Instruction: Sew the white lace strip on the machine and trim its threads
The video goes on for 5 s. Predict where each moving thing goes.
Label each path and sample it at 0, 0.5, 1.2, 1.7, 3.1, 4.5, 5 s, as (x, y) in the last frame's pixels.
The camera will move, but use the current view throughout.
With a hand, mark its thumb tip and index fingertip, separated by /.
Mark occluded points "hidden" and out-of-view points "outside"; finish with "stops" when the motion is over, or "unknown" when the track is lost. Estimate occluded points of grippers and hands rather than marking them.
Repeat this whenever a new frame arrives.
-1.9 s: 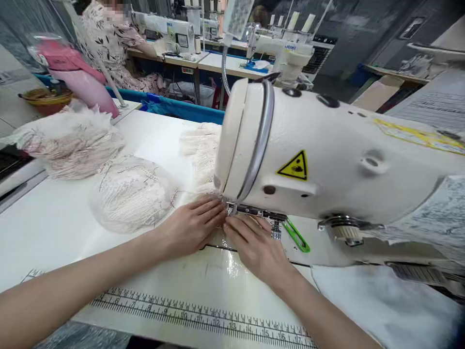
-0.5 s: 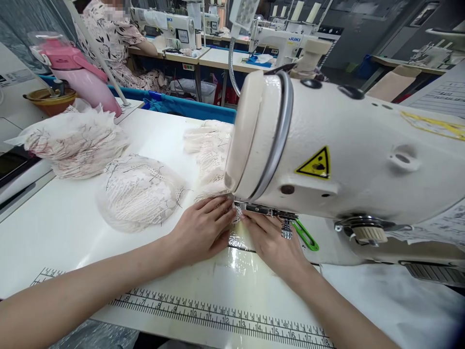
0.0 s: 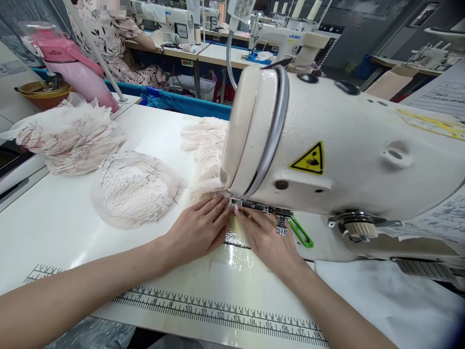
white lace piece: (136, 189) (136, 189) (136, 189) (136, 189) (221, 222) (219, 216) (216, 217)
right hand: (252, 221)/(237, 213) (248, 221)/(233, 208) (253, 219)/(242, 212) (257, 215)/(248, 208) (253, 225)/(237, 224) (252, 224)/(235, 214) (247, 227)/(230, 224)

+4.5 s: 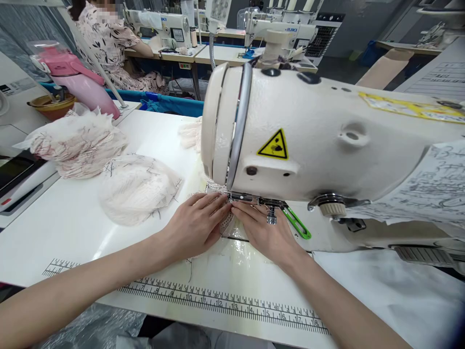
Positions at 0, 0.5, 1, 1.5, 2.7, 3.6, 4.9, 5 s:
white lace piece: (217, 211) (213, 212) (218, 208) (219, 206) (218, 205) (215, 201) stops
left hand: (222, 222)/(233, 204) (183, 244)/(195, 241) (211, 210)/(213, 220) (217, 221)/(229, 209) (222, 222)/(231, 205) (207, 219)/(224, 207) (220, 220)/(226, 204) (221, 221)/(227, 204)
right hand: (249, 218)/(232, 209) (243, 221)/(227, 218) (241, 220)/(229, 215) (239, 219)/(228, 224) (243, 215)/(233, 216) (233, 219)/(221, 218) (238, 218)/(228, 214) (239, 216)/(231, 213)

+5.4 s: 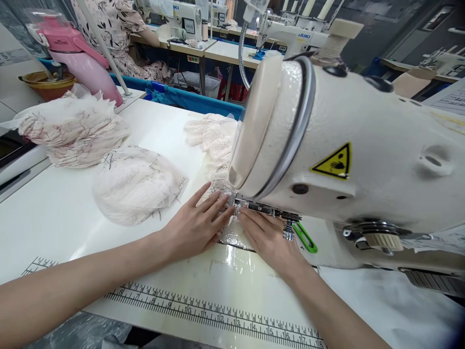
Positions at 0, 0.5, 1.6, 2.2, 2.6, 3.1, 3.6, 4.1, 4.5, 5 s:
white lace piece: (223, 204) (216, 201) (215, 199) (218, 198) (217, 198) (220, 198) (220, 197) (215, 195) (215, 192) (215, 190)
left hand: (225, 229)/(234, 211) (222, 229)/(229, 221) (219, 235)/(236, 215) (215, 232)/(234, 214) (219, 233)/(236, 212) (224, 232)/(241, 214) (228, 234)/(240, 223) (226, 227)/(229, 222) (225, 223)/(228, 217) (224, 225)/(235, 210)
right hand: (249, 222)/(237, 219) (245, 225)/(233, 223) (230, 234)/(221, 238) (231, 234)/(221, 241) (240, 231)/(229, 237) (246, 226)/(239, 228) (248, 224)/(240, 225) (237, 234)/(231, 225) (239, 231)/(234, 220) (241, 225)/(239, 215)

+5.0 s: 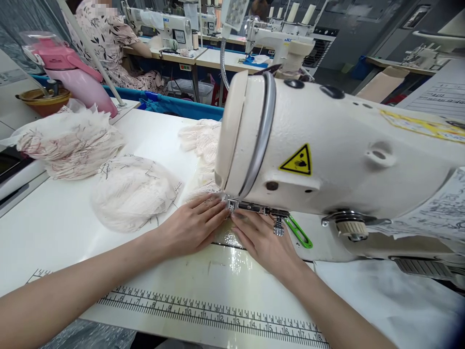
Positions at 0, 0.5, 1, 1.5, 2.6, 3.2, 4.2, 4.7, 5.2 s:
white lace piece: (134, 193) (134, 193) (134, 193) (134, 193) (134, 193) (134, 193) (18, 159) (208, 257) (211, 260)
left hand: (220, 226)/(230, 211) (221, 227)/(231, 210) (221, 223)/(229, 213) (223, 224)/(229, 208) (221, 225)/(226, 205) (180, 199)/(177, 200) outside (208, 204)/(199, 213) (223, 229)/(227, 219)
right hand: (236, 225)/(234, 215) (239, 223)/(235, 207) (239, 222)/(236, 208) (238, 223)/(235, 209) (240, 221)/(238, 210) (245, 219)/(245, 212) (248, 218)/(244, 212) (253, 215)/(245, 209) (249, 223)/(236, 218)

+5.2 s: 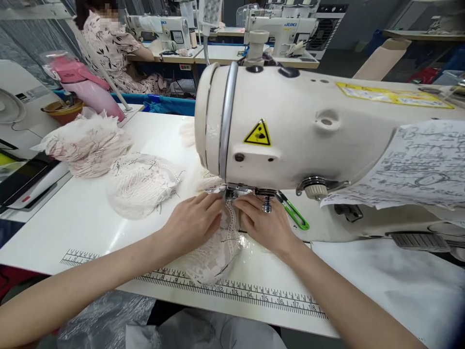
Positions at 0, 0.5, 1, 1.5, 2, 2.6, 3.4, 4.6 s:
white lace piece: (213, 241) (216, 247) (211, 232) (217, 231) (217, 231) (215, 230) (214, 218) (217, 206)
left hand: (221, 213)/(226, 204) (222, 209)/(222, 212) (220, 196)/(218, 196) (229, 219)/(232, 201) (228, 220)/(232, 203) (228, 219)/(232, 202) (197, 254)/(208, 252) (213, 223)/(226, 217)
right hand: (246, 207)/(235, 204) (232, 214)/(231, 204) (245, 209)/(234, 207) (247, 208)/(234, 199) (248, 209)/(234, 199) (247, 209)/(233, 199) (247, 222)/(235, 219) (236, 220)/(227, 221)

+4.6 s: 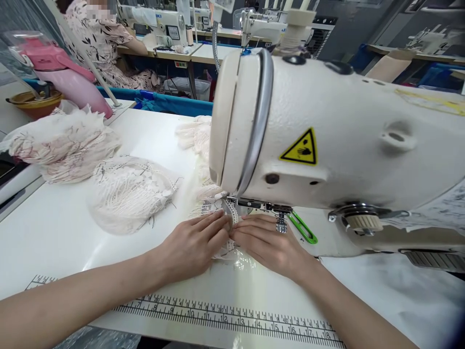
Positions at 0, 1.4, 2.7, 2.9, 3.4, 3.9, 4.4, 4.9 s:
white lace piece: (218, 218) (214, 211) (217, 207) (217, 205) (215, 202) (210, 198) (210, 194) (214, 195)
left hand: (215, 239)/(228, 231) (209, 235)/(222, 226) (223, 230)/(231, 211) (224, 228)/(232, 211) (219, 225)/(233, 214) (217, 224)/(227, 210) (216, 225)/(226, 207) (222, 226)/(226, 208)
right hand: (242, 236)/(231, 237) (236, 230)/(227, 234) (243, 220)/(235, 219) (245, 218)/(235, 219) (249, 219)/(233, 216) (237, 224)/(224, 226) (238, 223)/(226, 226) (248, 221)/(232, 220)

